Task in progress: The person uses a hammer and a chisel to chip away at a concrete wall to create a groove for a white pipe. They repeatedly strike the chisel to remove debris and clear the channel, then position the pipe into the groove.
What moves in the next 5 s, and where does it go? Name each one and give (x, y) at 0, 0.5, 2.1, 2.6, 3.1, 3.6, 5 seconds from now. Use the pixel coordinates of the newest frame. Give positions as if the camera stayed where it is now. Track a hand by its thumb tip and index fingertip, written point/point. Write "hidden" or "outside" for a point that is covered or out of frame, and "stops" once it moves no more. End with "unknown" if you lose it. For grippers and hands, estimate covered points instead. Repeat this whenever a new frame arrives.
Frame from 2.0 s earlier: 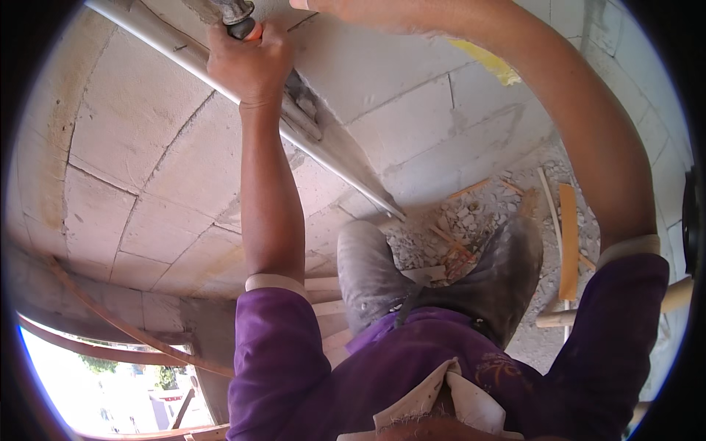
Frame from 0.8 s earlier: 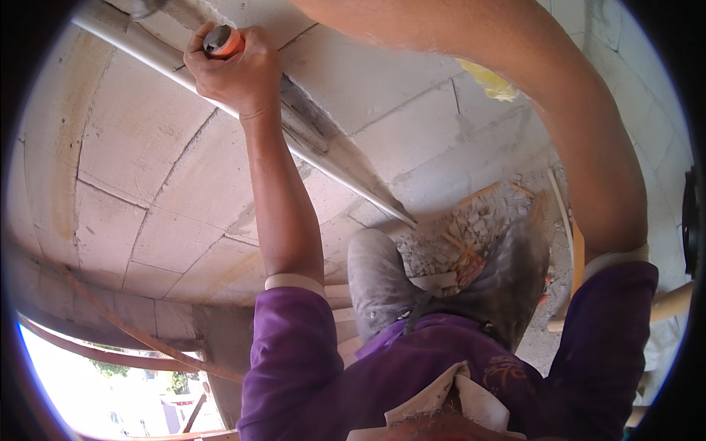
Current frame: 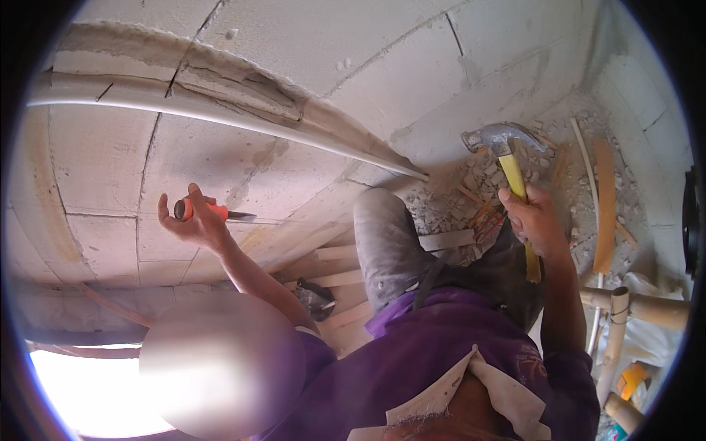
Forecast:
chisel with orange handle: (210, 212) (213, 215) hidden (310, 228) (325, 261) (309, 200) (319, 119)
claw hammer with yellow handle: (514, 180) (514, 192) (533, 206) stops
right hand: (500, 190)/(511, 204) (504, 194)/(506, 202) (545, 215)/(548, 213) (543, 218)/(546, 218) stops

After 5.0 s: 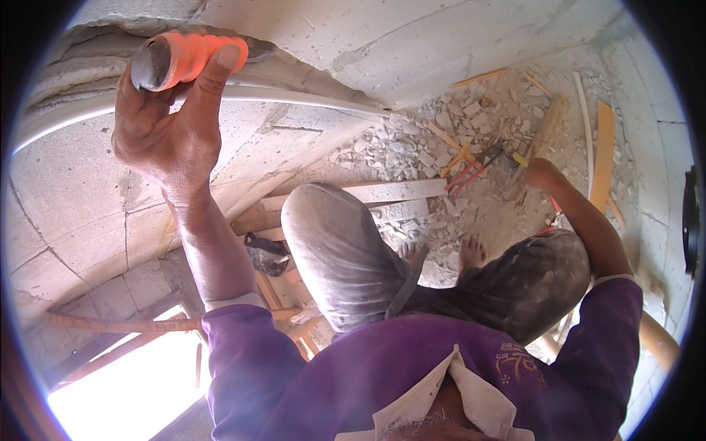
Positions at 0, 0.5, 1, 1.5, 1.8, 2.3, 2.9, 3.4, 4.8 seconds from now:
chisel with orange handle: (193, 57) (177, 111) (161, 54) (175, 44) (177, 36) (182, 39) (180, 33) (223, 34) (215, 69)
claw hammer with yellow handle: (520, 160) (529, 116) (511, 107) (427, 47) (141, 11) hidden hidden (139, 33) (248, 86)
left hand: (224, 53)/(186, 41) (209, 93)/(148, 91) (198, 45)/(152, 39) (217, 32)/(166, 24) (222, 32)/(176, 27) (212, 27)/(173, 27) (208, 27)/(177, 25) (245, 37)/(218, 33) (247, 45)/(213, 48)
right hand: (530, 176)/(533, 175) (541, 141)/(551, 147) (519, 154)/(511, 166) (354, 106)/(488, 120) (191, 63)/(339, 10) (122, 68)/(284, 9) (159, 21)/outside (164, 85)/(286, 30) (325, 138)/(404, 115)

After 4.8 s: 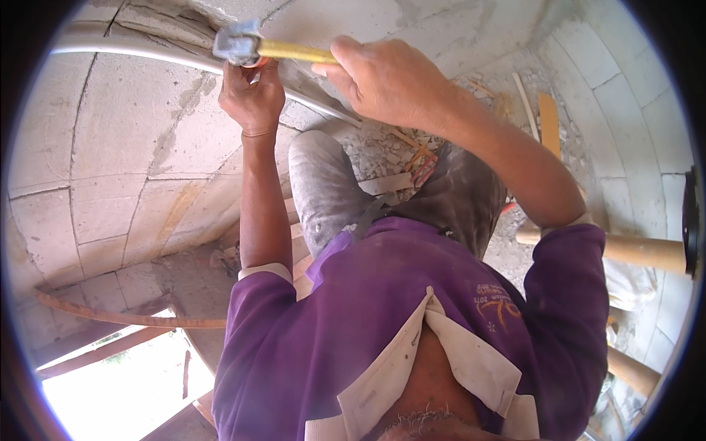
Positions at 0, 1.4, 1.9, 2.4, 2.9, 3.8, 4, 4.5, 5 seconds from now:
chisel with orange handle: (256, 63) (252, 61) (256, 71) (278, 71) (277, 77) (291, 80) (291, 81) (302, 99) (296, 100)
claw hammer with yellow handle: (298, 53) (315, 27) (308, 66) (321, 59) (331, 38) (318, 68) (339, 54) (351, 150) (331, 155)
left hand: (276, 52)/(257, 51) (273, 56)/(253, 54) (283, 61)/(264, 58) (297, 73)/(278, 67) (295, 74)/(269, 69) (309, 79)/(284, 74) (311, 81)/(287, 75) (318, 100)/(292, 92) (308, 95)/(299, 97)
right hand: (324, 74)/(355, 66) (326, 58)/(364, 64) (317, 84)/(346, 76) (331, 83)/(358, 81) (342, 70)/(369, 72) (336, 89)/(359, 85) (350, 78)/(375, 81) (363, 167)/(377, 162) (338, 169)/(359, 167)

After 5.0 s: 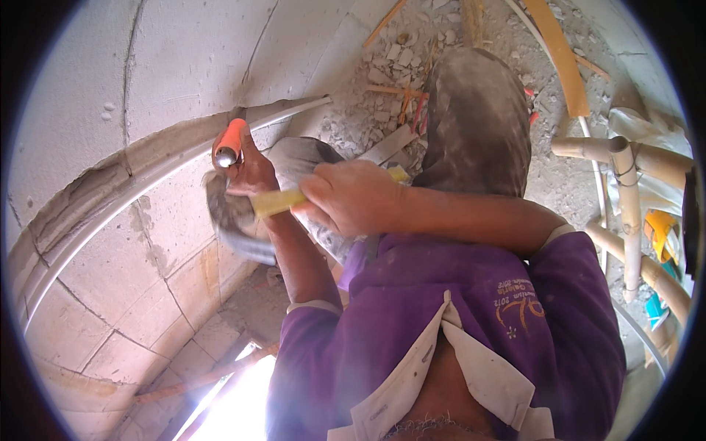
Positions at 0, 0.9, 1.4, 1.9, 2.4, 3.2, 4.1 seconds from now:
chisel with orange handle: (232, 140) (236, 128) (256, 124) (270, 114) (288, 148) (259, 127) (51, 294)
claw hammer with yellow handle: (281, 201) (266, 172) (295, 153) (313, 133) (375, 42) hidden hidden
long white pipe: (149, 180) (149, 180) (149, 180) (149, 180) (149, 180) (178, 152) (61, 240)
left hand: (239, 128)/(234, 134) (247, 117)/(240, 121) (266, 120)/(261, 124) (282, 112)/(272, 113) (293, 136)/(287, 139) (265, 114)/(262, 121) (40, 274)/(43, 285)
right hand: (296, 212)/(321, 191) (287, 181)/(315, 164) (308, 172)/(336, 161) (323, 153)/(347, 150) (382, 55)/(388, 79) (525, 110)/(519, 116) (499, 106)/(504, 109)

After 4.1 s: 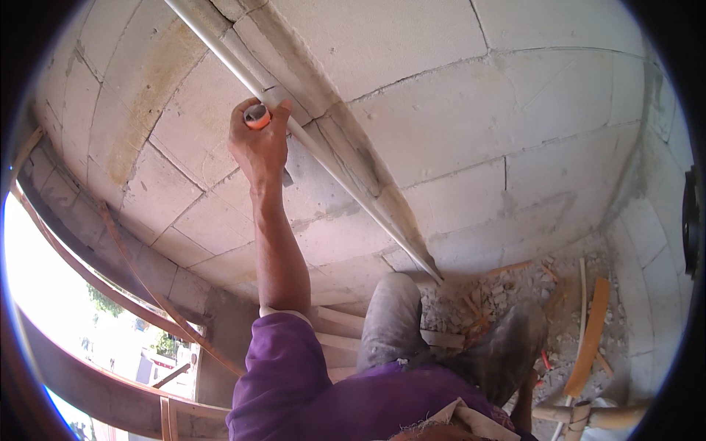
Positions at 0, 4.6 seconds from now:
long white pipe: (289, 123) (400, 235)
right hand: (520, 369)/(521, 373) (426, 289)/(435, 286)

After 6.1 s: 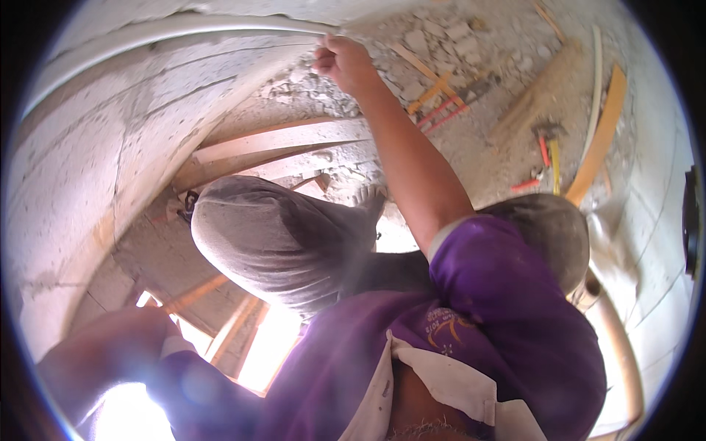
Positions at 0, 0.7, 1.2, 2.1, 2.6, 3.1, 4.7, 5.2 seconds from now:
long white pipe: (149, 33) (157, 44) (139, 64) (152, 40) (151, 38) (46, 103) (111, 49) (118, 67)
right hand: (327, 37)/(318, 46) (333, 32)/(323, 47) (309, 38)/(313, 36) (319, 47)/(333, 38) (311, 35)/(304, 38) (304, 31)/(319, 39) (321, 46)/(328, 30) (324, 37)/(327, 33)

